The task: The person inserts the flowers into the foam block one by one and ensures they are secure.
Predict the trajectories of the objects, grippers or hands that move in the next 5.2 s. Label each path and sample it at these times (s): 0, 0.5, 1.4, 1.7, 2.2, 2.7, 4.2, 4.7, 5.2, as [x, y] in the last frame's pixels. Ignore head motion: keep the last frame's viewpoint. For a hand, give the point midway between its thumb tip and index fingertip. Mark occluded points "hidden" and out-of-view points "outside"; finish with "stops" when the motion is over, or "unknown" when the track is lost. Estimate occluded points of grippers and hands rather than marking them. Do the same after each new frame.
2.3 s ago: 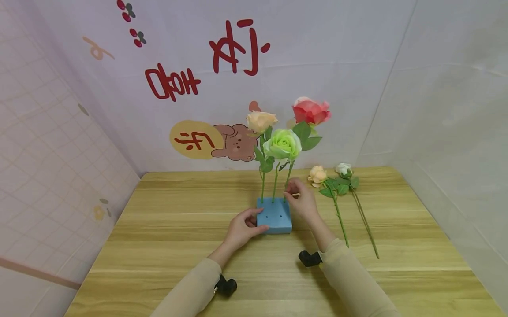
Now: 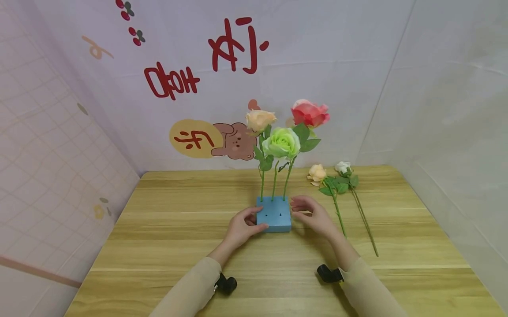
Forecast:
white rose with leafy stem: [356, 197] [356, 197] [356, 197] [356, 197] [356, 197] [356, 197] [363, 190] [364, 178] [364, 171]
right hand: [293, 207] [322, 217] [359, 218] [371, 218] [373, 223] [370, 224] [373, 222] [371, 216] [363, 215]

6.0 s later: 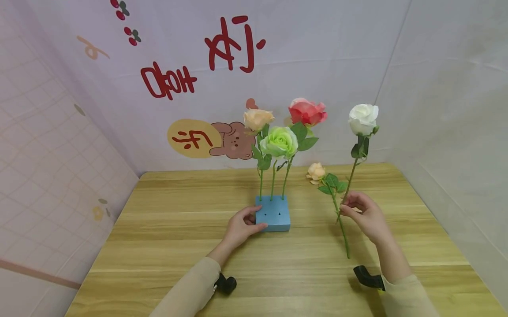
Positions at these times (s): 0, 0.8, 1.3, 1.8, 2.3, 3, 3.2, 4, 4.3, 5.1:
white rose with leafy stem: [356, 161] [311, 154] [280, 156] [256, 162] [256, 165] [259, 169] stops
right hand: [344, 206] [305, 199] [282, 197] [265, 201] [263, 201] [263, 206] [264, 208] [263, 207] [264, 207] [283, 211]

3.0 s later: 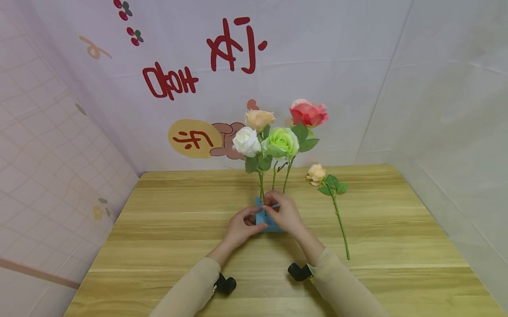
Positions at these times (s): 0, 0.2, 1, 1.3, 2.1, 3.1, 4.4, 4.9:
right hand: [264, 207] [264, 208] [264, 208] [264, 207] [283, 212] [338, 216] [339, 222] [340, 224]

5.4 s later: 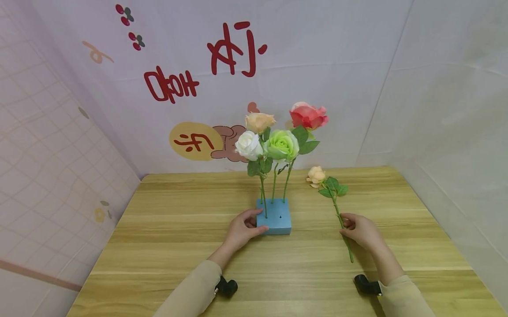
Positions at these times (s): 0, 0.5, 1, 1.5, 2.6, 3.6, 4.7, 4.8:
peach rose with leafy stem: [335, 203] [331, 202] [329, 202] [332, 198] [337, 176] [327, 165] [307, 163] [303, 163]
right hand: [342, 226] [344, 225] [344, 224] [343, 222] [335, 210] [317, 205] [294, 203] [291, 203]

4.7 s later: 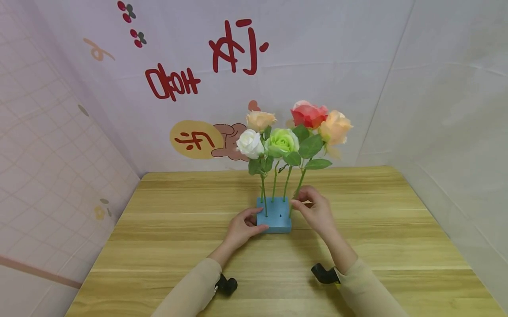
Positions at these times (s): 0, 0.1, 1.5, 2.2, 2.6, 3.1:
peach rose with leafy stem: [308, 162] [304, 162] [290, 166] stops
right hand: [294, 202] [292, 202] [281, 202] stops

